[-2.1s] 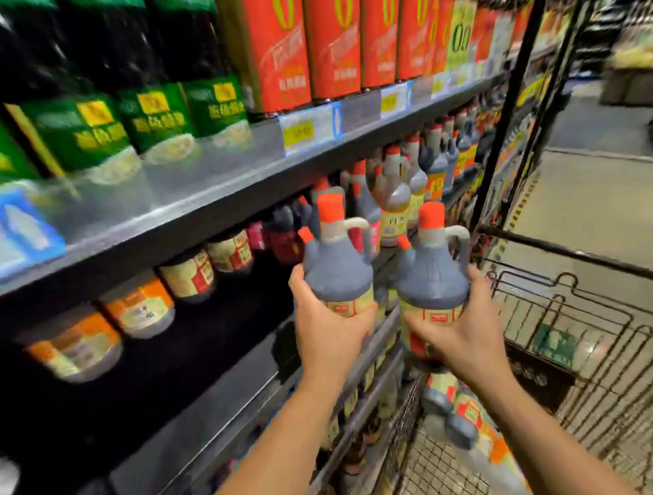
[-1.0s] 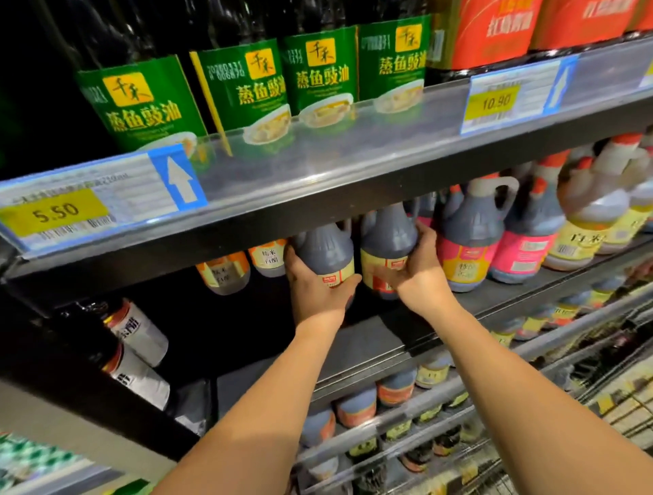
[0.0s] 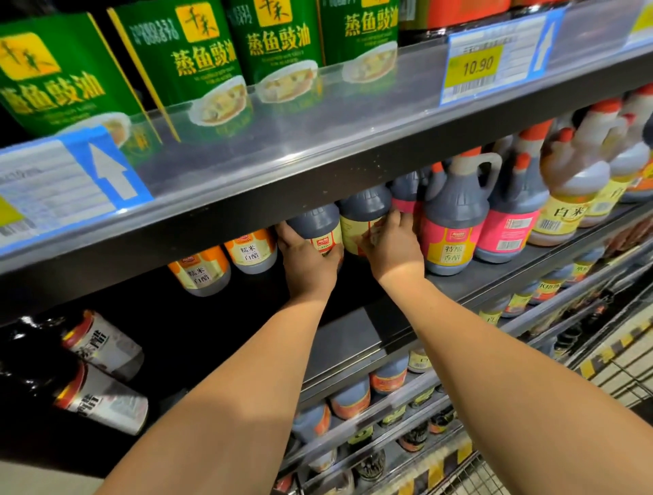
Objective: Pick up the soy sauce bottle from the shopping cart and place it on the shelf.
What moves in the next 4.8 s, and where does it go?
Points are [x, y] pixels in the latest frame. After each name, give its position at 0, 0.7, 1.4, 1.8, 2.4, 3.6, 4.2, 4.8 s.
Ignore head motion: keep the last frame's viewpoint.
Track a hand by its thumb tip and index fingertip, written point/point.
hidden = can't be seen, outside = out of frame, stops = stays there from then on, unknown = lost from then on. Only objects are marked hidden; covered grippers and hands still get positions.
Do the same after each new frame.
dark soy sauce jug with red cap: [316, 227] [303, 237] stops
dark soy sauce jug with red cap: [545, 425] [545, 425] [545, 425] [545, 425] [548, 419] [587, 473] [622, 396] [401, 293]
dark soy sauce jug with red cap: [572, 473] [572, 473] [572, 473] [572, 473] outside outside outside [531, 324]
left hand: [342, 246]/[280, 215] [482, 348]/[452, 290] [587, 469]/[580, 430] [548, 461]/[542, 429] [570, 453]/[560, 413] outside/[595, 447] outside/[632, 372] [450, 347]/[383, 272]
right hand: [365, 235]/[391, 211] [510, 321]/[550, 303] outside [566, 460]/[590, 478] [594, 493]/outside outside outside [471, 360]/[539, 308]

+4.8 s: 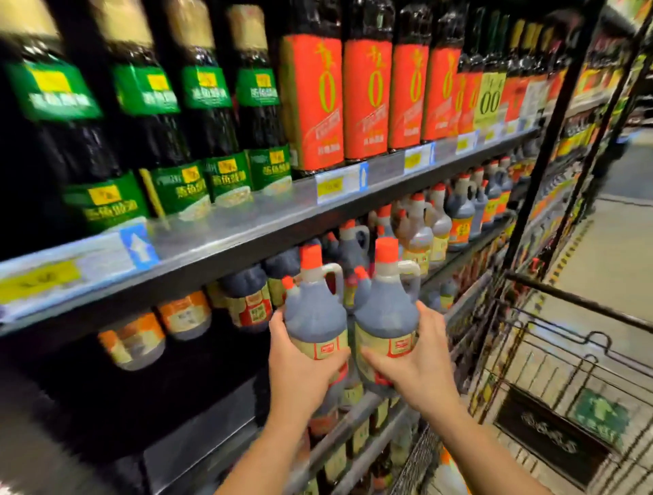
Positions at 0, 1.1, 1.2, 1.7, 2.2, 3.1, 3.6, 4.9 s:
dark soy sauce jug with red cap: [315, 322] [270, 307] stops
dark soy sauce jug with red cap: [387, 318] [321, 293] stops
left hand: [350, 349]/[300, 306] [301, 321]/[241, 299] [302, 318]/[241, 299] [304, 317]/[241, 301] [303, 322]/[267, 334] [417, 398]/[384, 362] [493, 451]/[465, 413] outside/[490, 474]
right hand: [363, 354]/[391, 310] [311, 321]/[341, 280] [311, 320]/[339, 286] [316, 316]/[333, 291] [320, 320]/[339, 286] [445, 396]/[473, 364] [528, 478]/[558, 467] outside

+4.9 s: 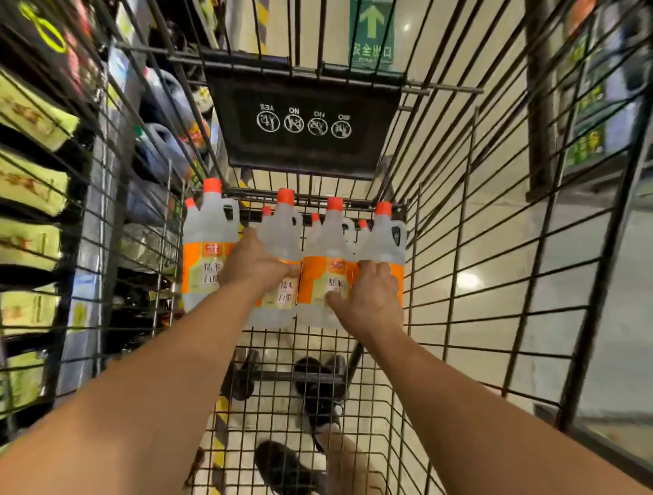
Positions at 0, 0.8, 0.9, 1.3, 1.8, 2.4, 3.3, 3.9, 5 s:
clear vinegar jug with orange label: [278, 263] [185, 326] [183, 333] [183, 363] outside hidden hidden hidden hidden
clear vinegar jug with orange label: [328, 267] [319, 263] [319, 262] [320, 264] [287, 327] hidden hidden hidden hidden
left hand: [306, 268]/[267, 238] [217, 347]/[165, 306] [214, 358]/[161, 318] [221, 386]/[159, 345] outside unknown
right hand: [329, 289]/[357, 264] [289, 275]/[342, 249] [287, 274]/[340, 248] [285, 278]/[334, 254] [185, 456]/[309, 290] unknown

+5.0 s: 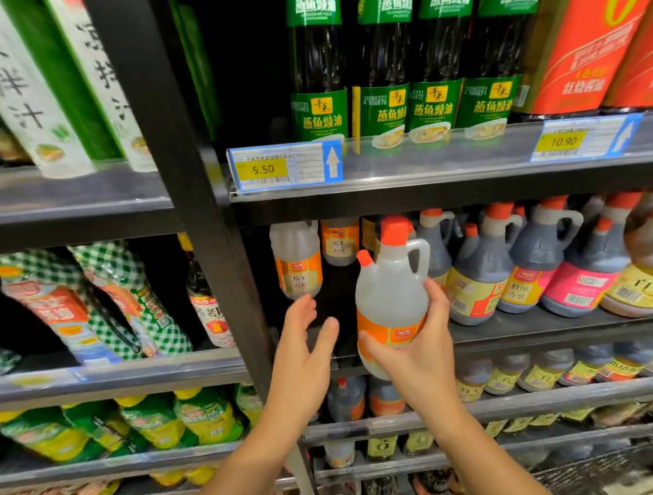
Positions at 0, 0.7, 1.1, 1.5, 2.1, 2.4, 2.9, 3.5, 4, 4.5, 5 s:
clear vinegar jug with orange label: [391, 304] [359, 261] [357, 253] [355, 246] [354, 245] [349, 254] stops
left hand: [333, 317]/[314, 292] [262, 354]/[246, 345] [271, 333]/[255, 303] [271, 332]/[255, 296] [259, 366]/[238, 326] [342, 365]/[328, 322] [565, 459]/[558, 417] outside outside outside outside
right hand: [359, 337]/[414, 276] [361, 242]/[351, 241] [327, 269]/[374, 252] [326, 259]/[378, 251] [325, 277]/[375, 259] [348, 295]/[375, 282] [608, 469]/[645, 459] outside outside outside outside

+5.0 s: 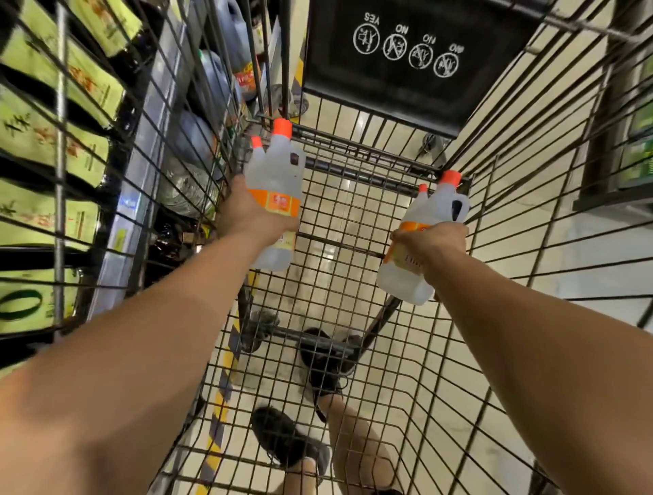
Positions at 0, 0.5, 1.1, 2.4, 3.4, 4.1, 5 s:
clear vinegar jug with orange label: [273, 197] [287, 229] hidden hidden hidden hidden hidden
left hand: [301, 221]/[255, 183] [330, 277]/[258, 206] unknown
right hand: [392, 229]/[444, 229] [384, 261]/[446, 230] unknown

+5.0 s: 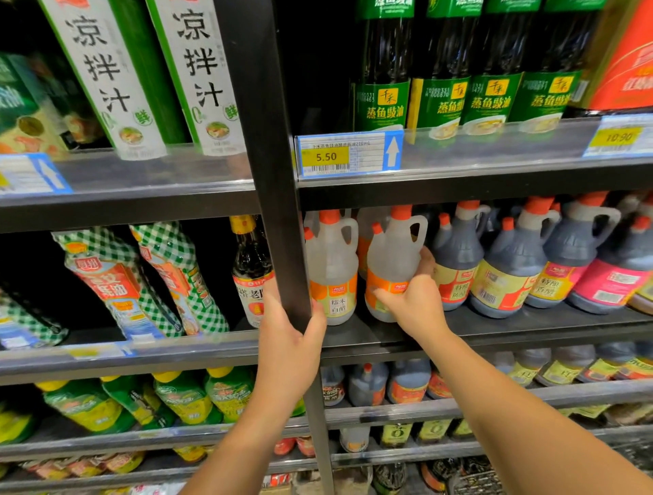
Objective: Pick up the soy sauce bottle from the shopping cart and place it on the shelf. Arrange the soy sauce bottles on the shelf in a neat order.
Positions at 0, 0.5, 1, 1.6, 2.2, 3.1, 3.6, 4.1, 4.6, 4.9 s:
left hand: [320, 300]/[305, 276] [325, 300]/[305, 276] [329, 344]/[302, 295] [528, 484]/[517, 436] outside/[488, 459] [540, 494]/[554, 486] [621, 489]/[632, 481] outside outside outside
right hand: [372, 286]/[418, 244] [375, 287]/[427, 244] [410, 313]/[453, 276] outside outside outside outside outside outside outside

